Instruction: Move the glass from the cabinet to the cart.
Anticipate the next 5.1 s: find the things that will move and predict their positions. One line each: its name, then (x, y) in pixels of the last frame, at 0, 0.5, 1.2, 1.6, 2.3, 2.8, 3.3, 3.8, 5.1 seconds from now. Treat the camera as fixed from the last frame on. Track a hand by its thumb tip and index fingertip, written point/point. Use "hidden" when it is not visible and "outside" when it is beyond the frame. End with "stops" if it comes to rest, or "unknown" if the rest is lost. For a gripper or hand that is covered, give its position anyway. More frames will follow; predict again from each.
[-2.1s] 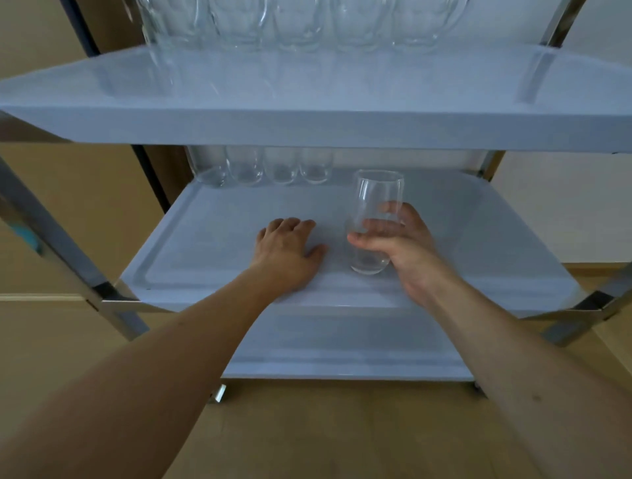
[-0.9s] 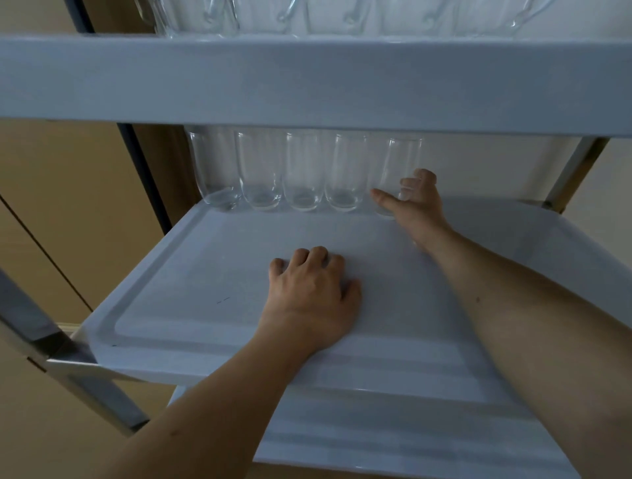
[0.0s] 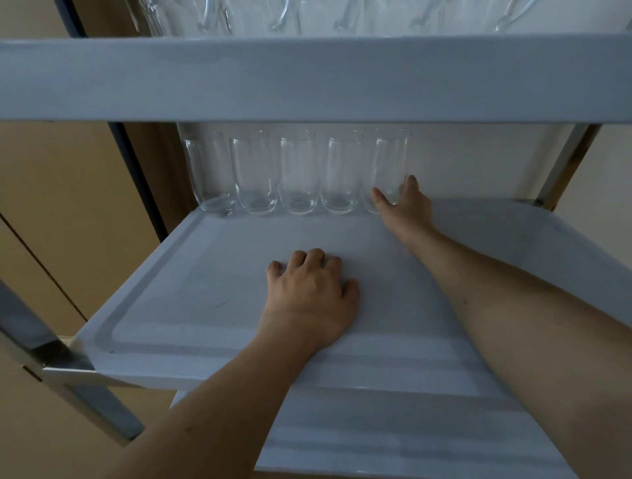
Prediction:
tall clear glass: (387, 174) (385, 191) hidden hidden hidden hidden hidden hidden hidden
right hand: (372, 189)/(406, 179) (373, 264)/(405, 224) unknown

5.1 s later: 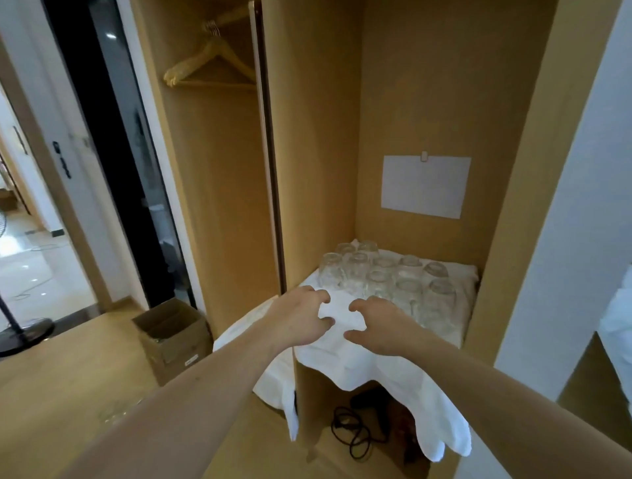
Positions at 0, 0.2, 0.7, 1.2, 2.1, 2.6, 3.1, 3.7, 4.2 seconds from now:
clear glass mug with handle: (345, 252) (345, 252) (345, 252) (346, 255) (349, 260) (368, 192) (361, 198) (353, 199) (353, 223)
tall clear glass: (367, 252) (367, 252) (367, 252) (367, 252) (393, 222) (410, 203) (406, 203) (402, 221) (391, 256)
left hand: (334, 315)/(329, 295) (335, 299)/(330, 282) (336, 258)/(333, 251) (349, 232)/(345, 219) (357, 252)/(354, 247) (365, 186)/(365, 191) (360, 197)/(365, 201) (358, 194)/(366, 202) (362, 219)/(368, 228)
right hand: (343, 330)/(349, 304) (345, 314)/(352, 291) (346, 264)/(350, 253) (353, 242)/(361, 222) (359, 252)/(367, 238) (400, 196)/(406, 201) (401, 204)/(404, 208) (391, 215)/(398, 221) (376, 239)/(390, 254)

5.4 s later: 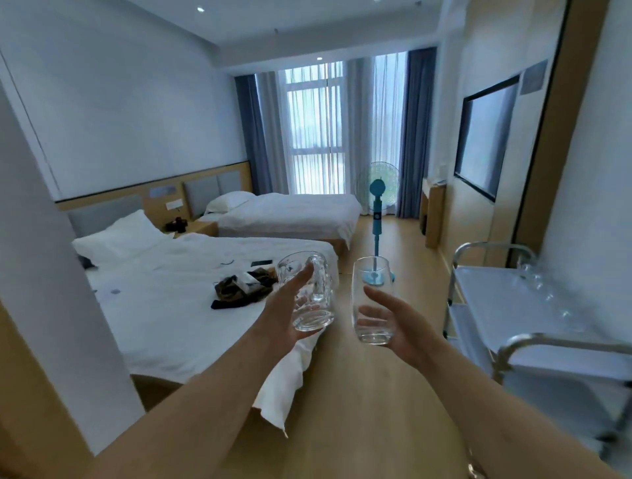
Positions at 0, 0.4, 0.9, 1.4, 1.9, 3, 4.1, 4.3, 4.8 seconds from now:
clear glass mug with handle: (306, 290) (372, 283) (395, 258) (410, 259) (447, 257) (517, 282) (586, 318) (594, 324) (596, 328)
tall clear glass: (372, 300) (429, 292) (434, 263) (440, 268) (482, 269) (547, 280) (607, 300) (620, 309) (625, 315)
left hand: (317, 268)/(324, 283) (385, 266)/(383, 280) (405, 246)/(405, 258) (409, 238)/(417, 263) (456, 246)/(450, 256) (511, 283)/(530, 273) (563, 313)/(613, 315) (573, 318)/(622, 322) (579, 320)/(625, 327)
right hand: (364, 294)/(362, 293) (421, 284)/(420, 289) (425, 256)/(424, 265) (430, 257)/(432, 274) (475, 257)/(476, 271) (543, 269)/(547, 285) (604, 290)/(611, 305) (614, 294)/(625, 315) (622, 304)/(624, 317)

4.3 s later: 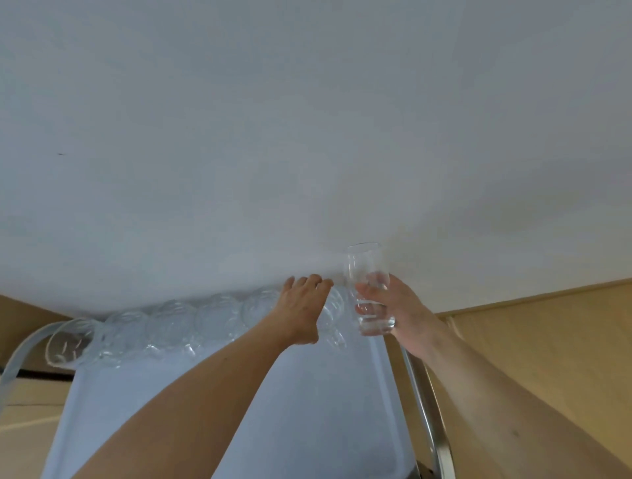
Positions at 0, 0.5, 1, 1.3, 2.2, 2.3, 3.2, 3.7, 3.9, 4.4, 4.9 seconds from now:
clear glass mug with handle: (326, 310) (317, 306) (309, 311) stops
tall clear glass: (370, 288) (360, 282) (343, 298) (283, 352) outside outside outside outside outside (276, 442) (285, 426)
left hand: (314, 334)/(327, 278) (303, 322)/(319, 274) (311, 327)/(303, 276) (257, 356)/(245, 312) outside outside outside outside/(221, 468) (234, 472)/(224, 450) (243, 454)/(237, 434) (264, 429)/(261, 408)
right hand: (352, 286)/(360, 282) (347, 278)/(346, 279) (328, 293)/(332, 287) (259, 352)/(278, 336) outside outside outside outside outside/(259, 470) (259, 456)/(283, 428) (271, 442)/(293, 415)

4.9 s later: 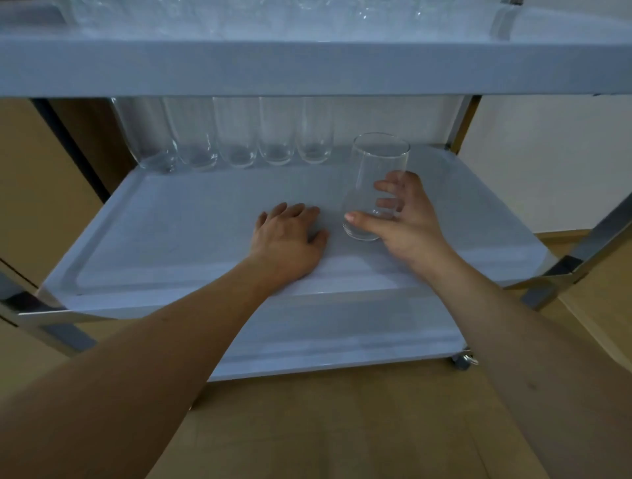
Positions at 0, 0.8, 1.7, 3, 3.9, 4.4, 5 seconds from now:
tall clear glass: (373, 187) (362, 125) (356, 121) hidden hidden hidden hidden
left hand: (322, 229)/(314, 210) (319, 229)/(314, 219) (322, 228)/(314, 221) (548, 230)/(459, 194) unknown
right hand: (346, 214)/(385, 176) (336, 132)/(370, 115) (335, 154)/(379, 130) outside unknown

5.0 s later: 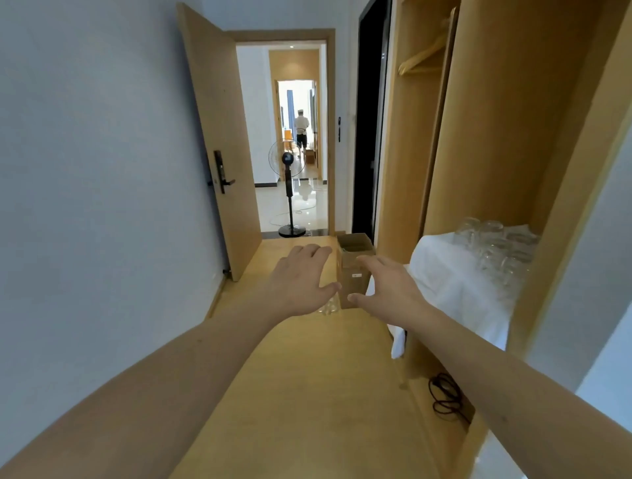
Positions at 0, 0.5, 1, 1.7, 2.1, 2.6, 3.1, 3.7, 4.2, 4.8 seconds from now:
clear glass mug with handle: hidden hidden (517, 244) (517, 244) hidden hidden hidden (514, 250) (513, 238) (520, 156)
tall clear glass: hidden hidden (542, 247) (542, 247) (542, 247) hidden hidden (539, 257) (540, 252) (554, 150)
left hand: (340, 280)/(330, 245) (389, 235)/(382, 212) (410, 224)/(408, 207) (416, 210)/(422, 199) (431, 209)/(438, 200) (481, 210)/(490, 202) (529, 233)/(538, 230) (524, 252)/(531, 255) (522, 244)/(533, 245) (519, 146)/(524, 153)
right hand: (346, 294)/(357, 256) (393, 242)/(399, 217) (412, 231)/(424, 213) (418, 224)/(437, 211) (447, 220)/(466, 206) (497, 221)/(523, 212) (528, 247)/(542, 237) (526, 251)/(542, 247) (527, 248)/(545, 245) (551, 143)/(563, 158)

